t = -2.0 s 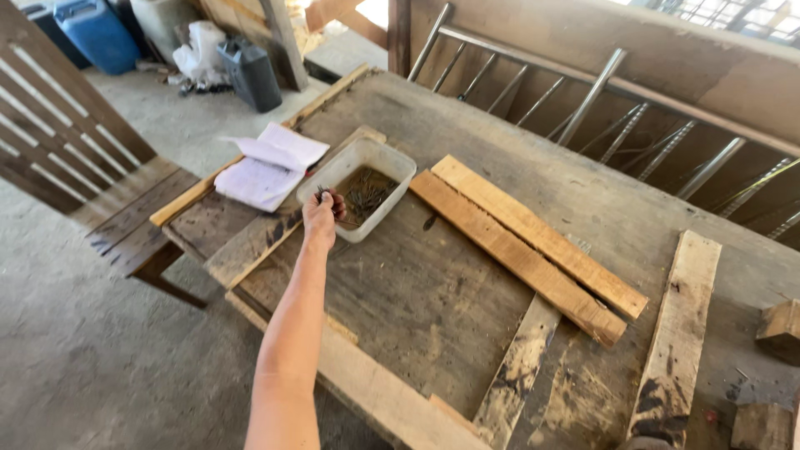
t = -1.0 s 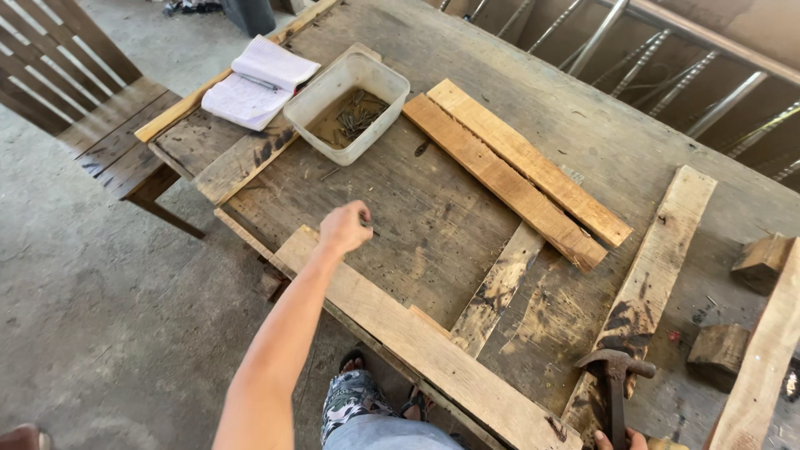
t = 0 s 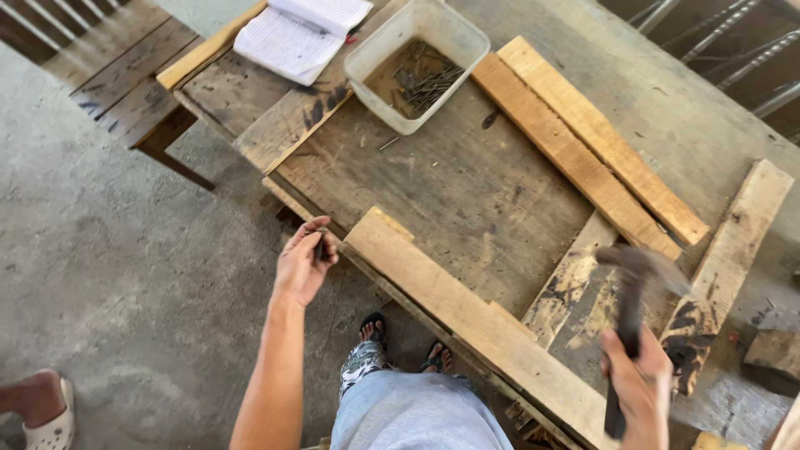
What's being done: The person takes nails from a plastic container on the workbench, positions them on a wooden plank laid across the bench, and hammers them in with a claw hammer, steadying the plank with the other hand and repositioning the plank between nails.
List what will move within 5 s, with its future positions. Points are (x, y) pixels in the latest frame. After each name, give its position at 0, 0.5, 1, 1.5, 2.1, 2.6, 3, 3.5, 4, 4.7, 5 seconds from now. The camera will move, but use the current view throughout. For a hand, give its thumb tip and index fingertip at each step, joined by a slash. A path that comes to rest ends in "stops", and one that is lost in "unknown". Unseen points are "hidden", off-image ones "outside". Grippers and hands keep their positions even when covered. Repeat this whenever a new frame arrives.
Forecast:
claw hammer: (629, 312) (481, 248) (484, 254) stops
long pale wooden plank: (481, 328) (481, 328) (479, 315) (495, 340) (491, 333) (488, 335) (488, 336) (484, 337) (483, 337) (477, 329) (476, 331)
handful of nails: (320, 245) (335, 246) (342, 250) (349, 263) (356, 264) (354, 269) (351, 276) stops
left hand: (318, 225)/(327, 216) (357, 230)/(356, 228) (363, 233)/(358, 226) (368, 252)/(366, 247) (372, 254)/(372, 251) (370, 260)/(372, 256) (369, 266)/(370, 262) (368, 271)/(371, 265) (321, 291)/(331, 288) (365, 268)/(364, 257) (365, 267)/(364, 257)
right hand: (607, 331)/(614, 326) (470, 268)/(481, 241) (396, 281)/(413, 222) (407, 297)/(423, 239) (411, 300)/(430, 242) (404, 299)/(425, 245) (402, 302)/(424, 250) (400, 304)/(422, 252) (395, 300)/(421, 251) stops

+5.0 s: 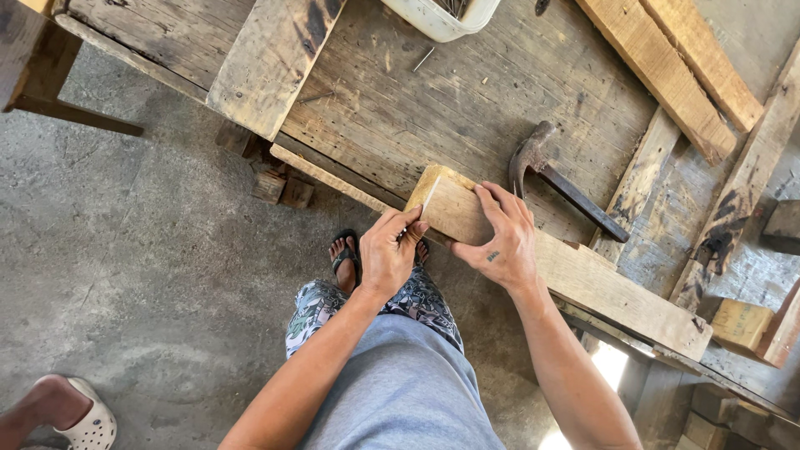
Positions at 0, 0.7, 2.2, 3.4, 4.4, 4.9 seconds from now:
claw hammer: (560, 183) (560, 183) (611, 213) (495, 288) (500, 292) (516, 318)
long pale wooden plank: (562, 267) (562, 269) (568, 286) stops
handful of nails: (402, 234) hidden (369, 230) (412, 224) hidden hidden
left hand: (425, 222)/(419, 208) (376, 225)/(380, 214) (379, 228)/(381, 219) (431, 226)/(430, 218) (429, 231)/(432, 226) (434, 231)/(438, 227)
right hand: (457, 245)/(479, 187) (455, 240)/(480, 183) (596, 232)/(593, 222) (478, 309)/(497, 284) (476, 317)/(502, 287) (488, 341)/(504, 322)

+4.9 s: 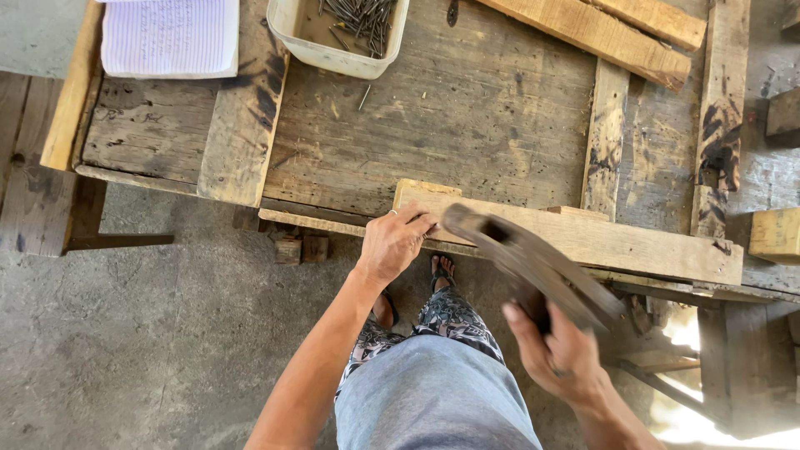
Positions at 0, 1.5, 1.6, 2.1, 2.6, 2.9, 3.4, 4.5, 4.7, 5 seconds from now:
claw hammer: (528, 278) (498, 260) (497, 259) (498, 263) (492, 258) (662, 321) (509, 253) (601, 331) (491, 251) (514, 253)
left hand: (432, 227)/(434, 222) (410, 220)/(398, 213) (409, 222)/(398, 216) (409, 216)/(399, 214) (408, 216)/(398, 215) (409, 219)/(399, 217) (409, 216)/(398, 214) stops
right hand: (511, 309)/(520, 286) (491, 284)/(506, 246) (492, 285)/(507, 245) (489, 288)/(502, 255) (490, 289)/(499, 255) (587, 331)/(595, 298) (499, 285)/(510, 265) (651, 345)/(660, 327) (495, 284)/(509, 287) (499, 281)/(506, 271)

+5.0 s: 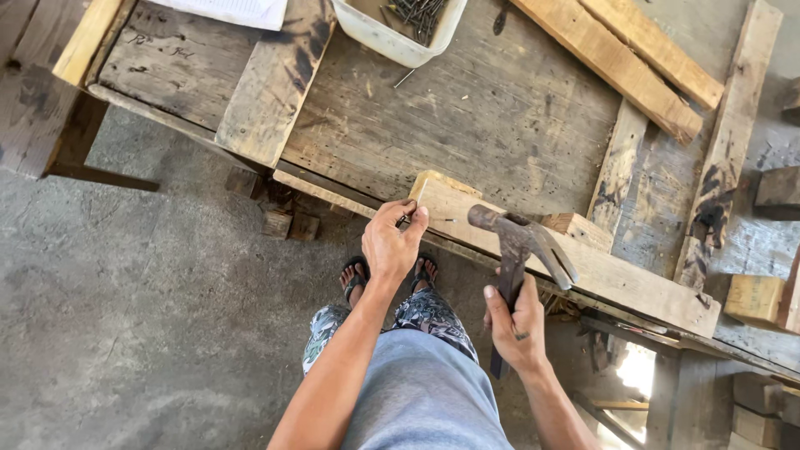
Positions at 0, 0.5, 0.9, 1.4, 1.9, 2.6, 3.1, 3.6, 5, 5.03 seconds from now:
claw hammer: (512, 269) (507, 270) (512, 266) (532, 274) (491, 271) (497, 264) (666, 377) (486, 286) (482, 267) (476, 265)
handful of nails: (405, 220) (397, 236) (389, 232) (415, 184) stops
left hand: (425, 210)/(414, 207) (423, 232)/(411, 207) (412, 219)/(408, 210) (441, 180)/(432, 167) stops
right hand: (494, 293)/(502, 284) (493, 289)/(509, 275) (493, 288)/(508, 288) (514, 307)/(523, 296) (476, 291)/(488, 286) (502, 297)/(517, 287) (616, 343)/(633, 323) (478, 314)/(489, 307) (472, 287)/(484, 271) (469, 290)/(480, 273)

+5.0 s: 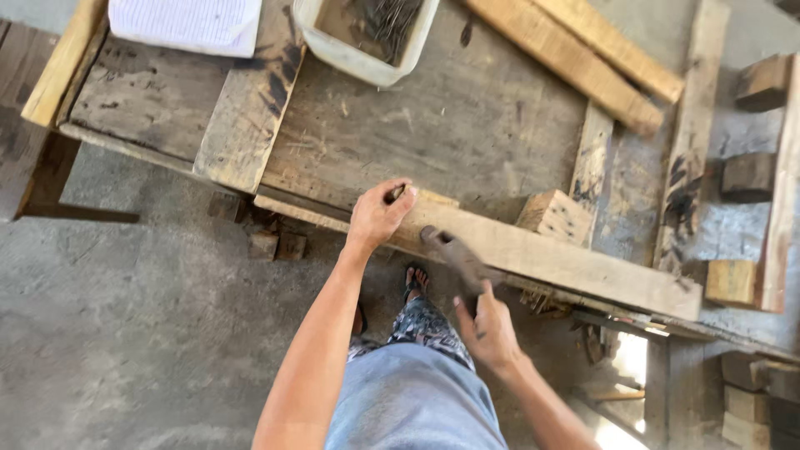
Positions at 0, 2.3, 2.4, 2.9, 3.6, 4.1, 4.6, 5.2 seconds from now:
claw hammer: (465, 271) (475, 441) (479, 440) outside outside outside outside outside
long pale wooden plank: (545, 256) hidden (502, 243) (505, 252) (488, 249) (490, 252) (486, 247) (518, 262)
handful of nails: (394, 194) hidden hidden (500, 219) hidden hidden hidden hidden
reddish wooden block: (555, 217) hidden hidden (566, 249) (539, 241) (528, 236) (526, 236) (561, 250)
right hand: (460, 297)/(470, 278) (461, 448)/(469, 449) (467, 444)/(473, 447) (473, 448)/outside (483, 447)/outside (484, 449)/outside outside (483, 435)/(473, 442)

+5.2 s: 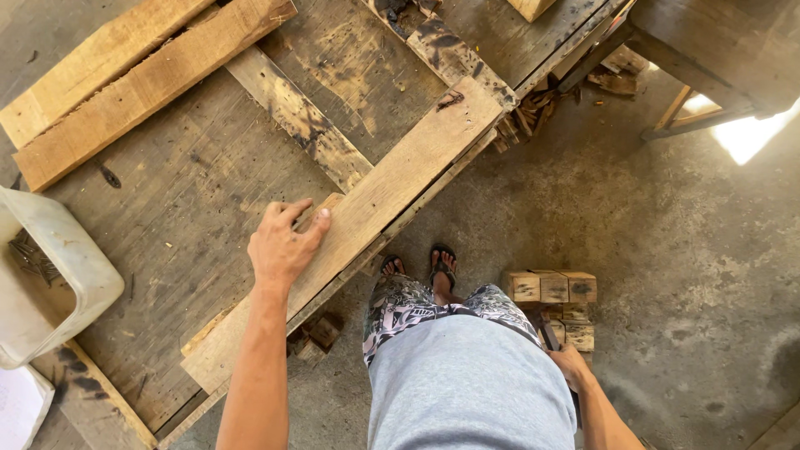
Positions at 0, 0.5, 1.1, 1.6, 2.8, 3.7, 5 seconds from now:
claw hammer: (550, 339) (547, 320) (543, 294) (460, 251) (431, 259) (493, 277) (487, 277)
handful of nails: hidden (306, 227) hidden hidden hidden hidden (321, 249)
reddish wooden block: (329, 202) (331, 203) (333, 203) (335, 201) (331, 210) (315, 221) (315, 221)
left hand: (325, 214)/(308, 205) (332, 212)/(324, 209) (332, 213)/(322, 211) (337, 207)/(327, 209) (338, 207)/(323, 216) (265, 218)/(272, 211) (328, 250)/(323, 239)
right hand: (526, 339)/(531, 348) (529, 362)/(535, 378) (524, 296)/(539, 305) (452, 251)/(450, 261) (415, 250)/(416, 260) (485, 291)/(495, 297) (479, 299)/(486, 297)

